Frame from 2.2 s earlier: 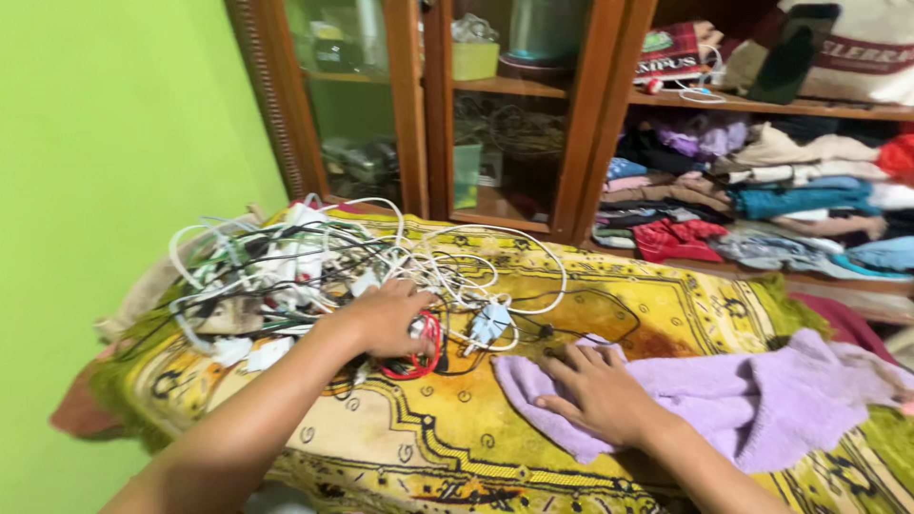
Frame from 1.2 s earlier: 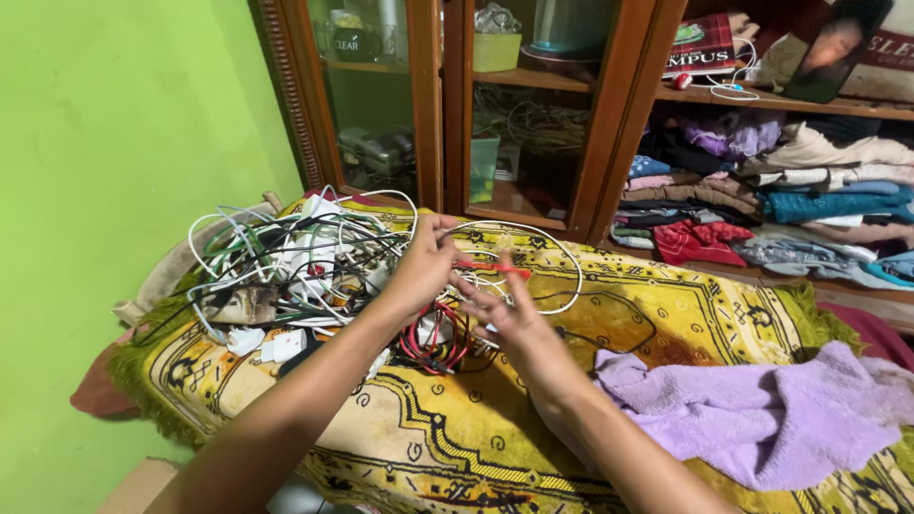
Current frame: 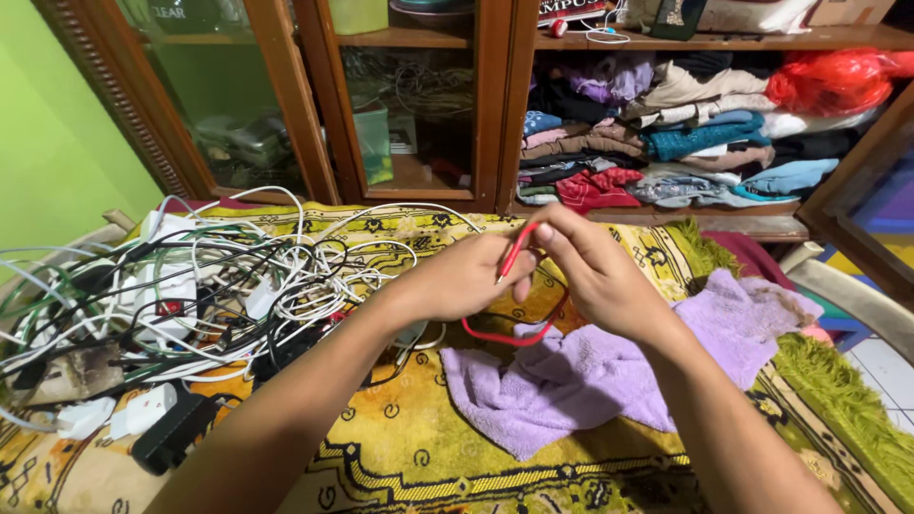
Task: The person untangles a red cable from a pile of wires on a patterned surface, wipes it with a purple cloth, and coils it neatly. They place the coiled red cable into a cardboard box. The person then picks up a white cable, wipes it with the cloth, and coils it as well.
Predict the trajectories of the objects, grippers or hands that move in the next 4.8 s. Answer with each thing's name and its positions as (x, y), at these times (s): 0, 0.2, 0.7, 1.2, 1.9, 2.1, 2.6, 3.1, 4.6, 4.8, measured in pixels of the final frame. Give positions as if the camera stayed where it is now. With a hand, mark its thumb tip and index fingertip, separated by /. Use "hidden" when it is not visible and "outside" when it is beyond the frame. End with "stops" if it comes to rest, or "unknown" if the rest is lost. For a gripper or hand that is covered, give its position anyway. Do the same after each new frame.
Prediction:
red cable: (514, 321) (544, 245) (545, 255) (492, 242) (429, 212) (445, 229) (507, 258) (503, 264) (477, 257) (472, 258)
purple cloth: (621, 368) (621, 368) (621, 368) (621, 368) (625, 327) (614, 323) (660, 327) (634, 324) (619, 319) (617, 321)
left hand: (537, 257)/(521, 288) (521, 287)/(498, 288) (400, 237)/(395, 256) (495, 279)/(494, 307) (391, 241)/(385, 253) (419, 249)/(417, 265) (469, 291)/(488, 275) (481, 294)/(498, 289) (476, 284)/(482, 278) (470, 279)/(478, 273)
right hand: (544, 225)/(523, 236) (587, 197)/(582, 202) (668, 175)/(652, 190) (567, 201)/(567, 193) (521, 309)/(533, 298) (498, 318)/(510, 304) (552, 296)/(559, 294) (538, 298)/(534, 306) (510, 321)/(490, 326) (505, 322)/(496, 335)

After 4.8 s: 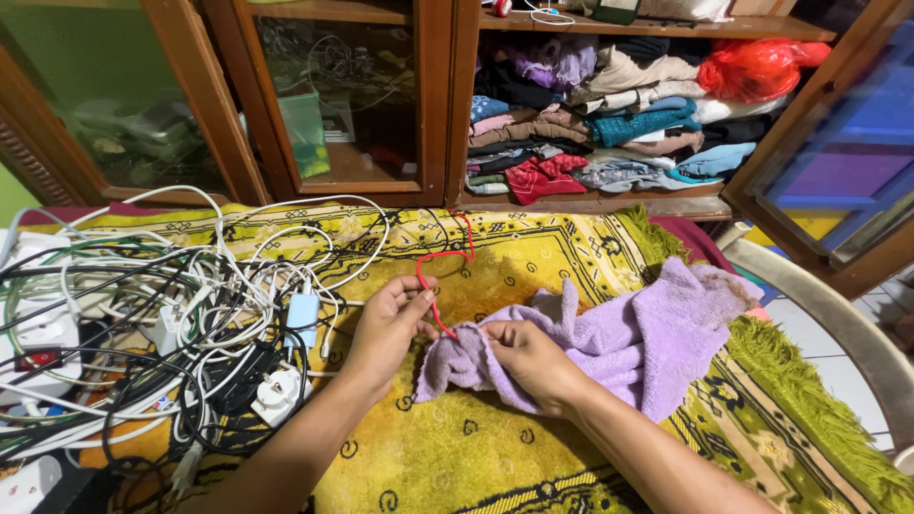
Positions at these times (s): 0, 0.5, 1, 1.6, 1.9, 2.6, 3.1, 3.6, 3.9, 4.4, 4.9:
red cable: (428, 268) (472, 271) (471, 280) (480, 284) (492, 285) (529, 340) (507, 349) (481, 364) (466, 383) (484, 374) (466, 365)
purple cloth: (600, 340) (601, 342) (616, 340) (616, 346) (618, 341) (621, 333) (612, 341) (608, 337) (614, 344) (608, 342) (605, 343)
left hand: (429, 294)/(436, 285) (458, 323)/(459, 322) (460, 317)/(465, 307) (481, 345)/(477, 357) (498, 355)/(484, 366) (519, 401)/(498, 410) (506, 375)/(507, 396) (492, 354)/(488, 380) (490, 350)/(494, 380) (493, 346)/(489, 374) (472, 331)/(479, 355)
right hand: (471, 339)/(462, 354) (478, 331)/(465, 344) (499, 303)/(478, 297) (487, 316)/(471, 328) (506, 300)/(482, 308) (543, 272)/(524, 281) (529, 295)/(504, 311) (517, 290)/(502, 305) (492, 313)/(478, 329) (492, 310)/(473, 315) (474, 292)/(463, 312)

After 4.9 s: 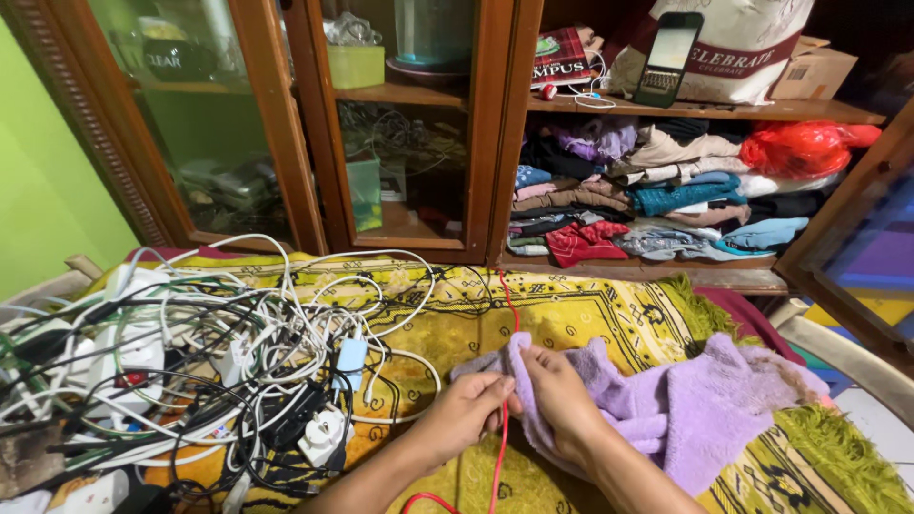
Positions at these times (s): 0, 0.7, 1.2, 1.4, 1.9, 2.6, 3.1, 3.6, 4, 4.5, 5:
red cable: (504, 421) (529, 440) (505, 448) (516, 449) (533, 463) (519, 444) (518, 448) (534, 474) (536, 506) outside outside
purple cloth: (650, 411) (650, 396) (649, 399) (656, 397) (657, 396) (657, 400) (656, 398) (653, 396) (664, 388) (665, 389) (648, 395)
left hand: (512, 386)/(518, 412) (533, 413)/(518, 434) (522, 395)/(520, 421) (530, 411)/(524, 435) (551, 440)/(533, 452) (533, 402)/(532, 431) (541, 413)/(532, 428) (539, 424)/(524, 438) (543, 458)/(524, 464) (535, 439)/(526, 455) (498, 363)/(495, 347)
right hand: (515, 348)/(504, 367) (545, 344)/(531, 357) (541, 348)/(521, 365) (561, 336)/(541, 350) (567, 332)/(548, 340) (552, 342)/(536, 349) (565, 331)/(548, 337) (563, 335)/(544, 344) (590, 315)/(572, 325) (600, 309)/(578, 323) (535, 348)/(519, 367)

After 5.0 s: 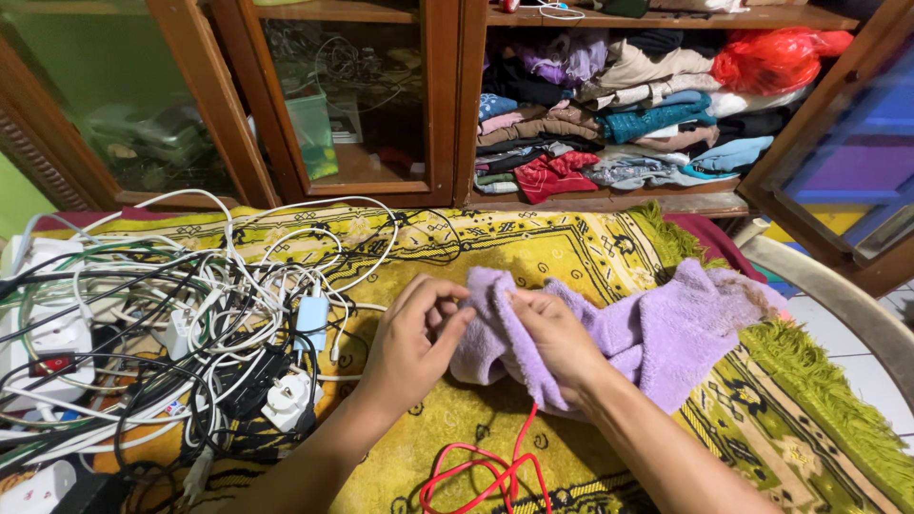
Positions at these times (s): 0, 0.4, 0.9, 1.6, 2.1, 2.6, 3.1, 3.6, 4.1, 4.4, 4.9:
red cable: (493, 468) (493, 468) (493, 471) (488, 456) (480, 451) (512, 423) (509, 411) (491, 378) (429, 256) (448, 289) (440, 292)
purple cloth: (621, 336) (620, 339) (617, 344) (608, 341) (625, 339) (631, 341) (629, 341) (632, 339) (637, 337) stops
left hand: (468, 315)/(463, 298) (468, 324)/(467, 309) (463, 322)/(467, 325) (390, 256)/(393, 268) (460, 315)/(450, 317) (363, 256)/(362, 228) (396, 279)/(410, 276) (440, 298)/(448, 267) (329, 228)/(322, 227) (490, 327)/(463, 317) (425, 279)/(483, 286)
right hand: (506, 296)/(491, 316) (492, 313)/(478, 320) (481, 329)/(495, 339) (488, 323)/(476, 337) (490, 310)/(495, 330) (514, 288)/(509, 301) (503, 295)/(505, 310) (500, 297)/(499, 315) (520, 286)/(516, 309) (510, 287)/(504, 308) (537, 269)/(524, 285)

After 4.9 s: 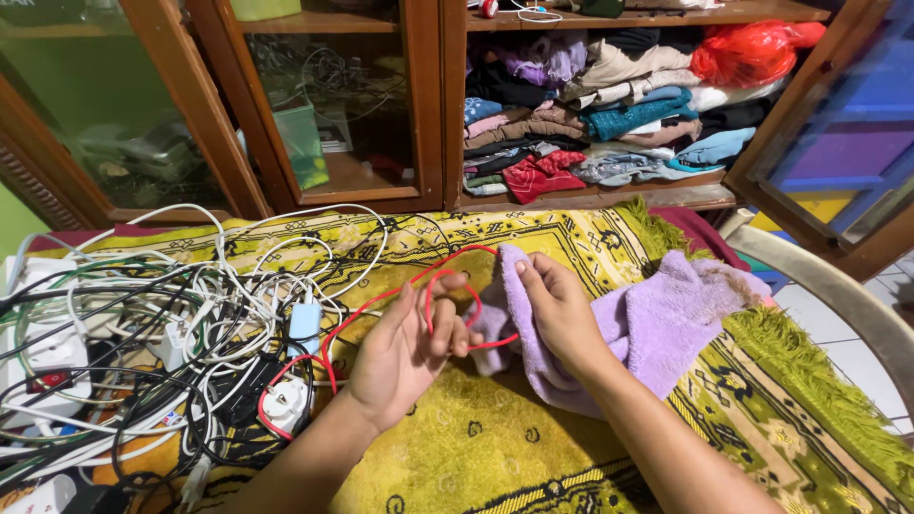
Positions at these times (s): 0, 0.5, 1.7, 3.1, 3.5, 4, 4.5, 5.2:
red cable: (421, 293) (421, 294) (281, 345) (318, 391) (412, 346) (387, 369) (383, 339) (429, 244)
purple cloth: (621, 328) (625, 335) (604, 331) (568, 366) stops
left hand: (403, 281)/(462, 284) (437, 431)/(486, 436) (445, 330)/(443, 293) (355, 273)/(361, 251) (392, 277)/(375, 268) (334, 247)/(361, 278) (169, 207)/(209, 226) (346, 248)/(377, 258)
right hand: (519, 265)/(508, 281) (535, 256)/(522, 265) (479, 305)/(491, 315) (457, 277)/(438, 284) (458, 234)/(431, 232) (429, 312)/(432, 320) (443, 295)/(440, 310) (515, 252)/(530, 183)

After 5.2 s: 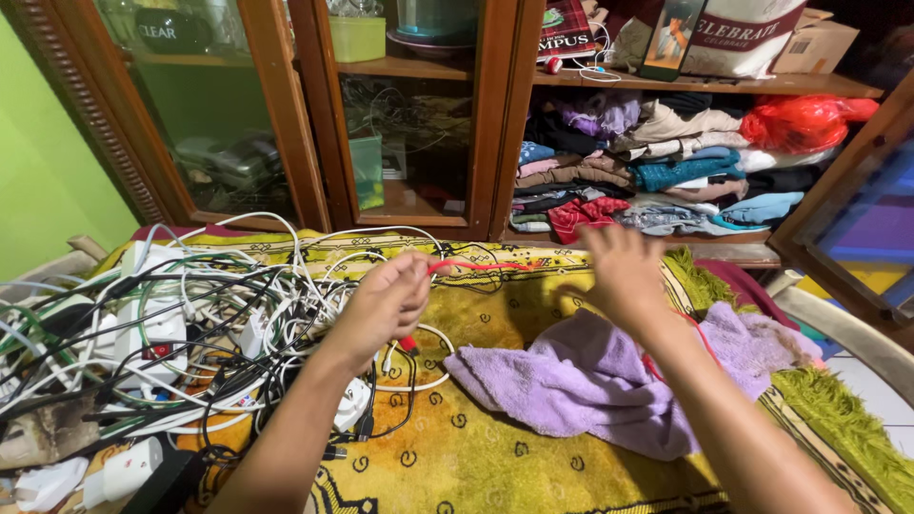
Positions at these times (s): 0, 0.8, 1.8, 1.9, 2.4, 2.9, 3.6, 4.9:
red cable: (493, 267) (515, 253) (515, 340) (518, 338) (520, 300) (556, 260) (517, 282) (534, 262)
left hand: (419, 263)/(444, 275) (409, 262)/(418, 284) (491, 321)/(515, 336) (489, 322)/(510, 336) (445, 289)/(456, 308) (434, 277)/(447, 296) (428, 279)/(441, 297) (436, 283)/(444, 304)
right hand: (565, 285)/(584, 222) (610, 263)/(622, 259) (536, 305)/(540, 306) (535, 305)/(540, 306) (577, 293)/(582, 283) (707, 241)/(721, 240) (638, 301)/(633, 288) (664, 252)/(672, 243)

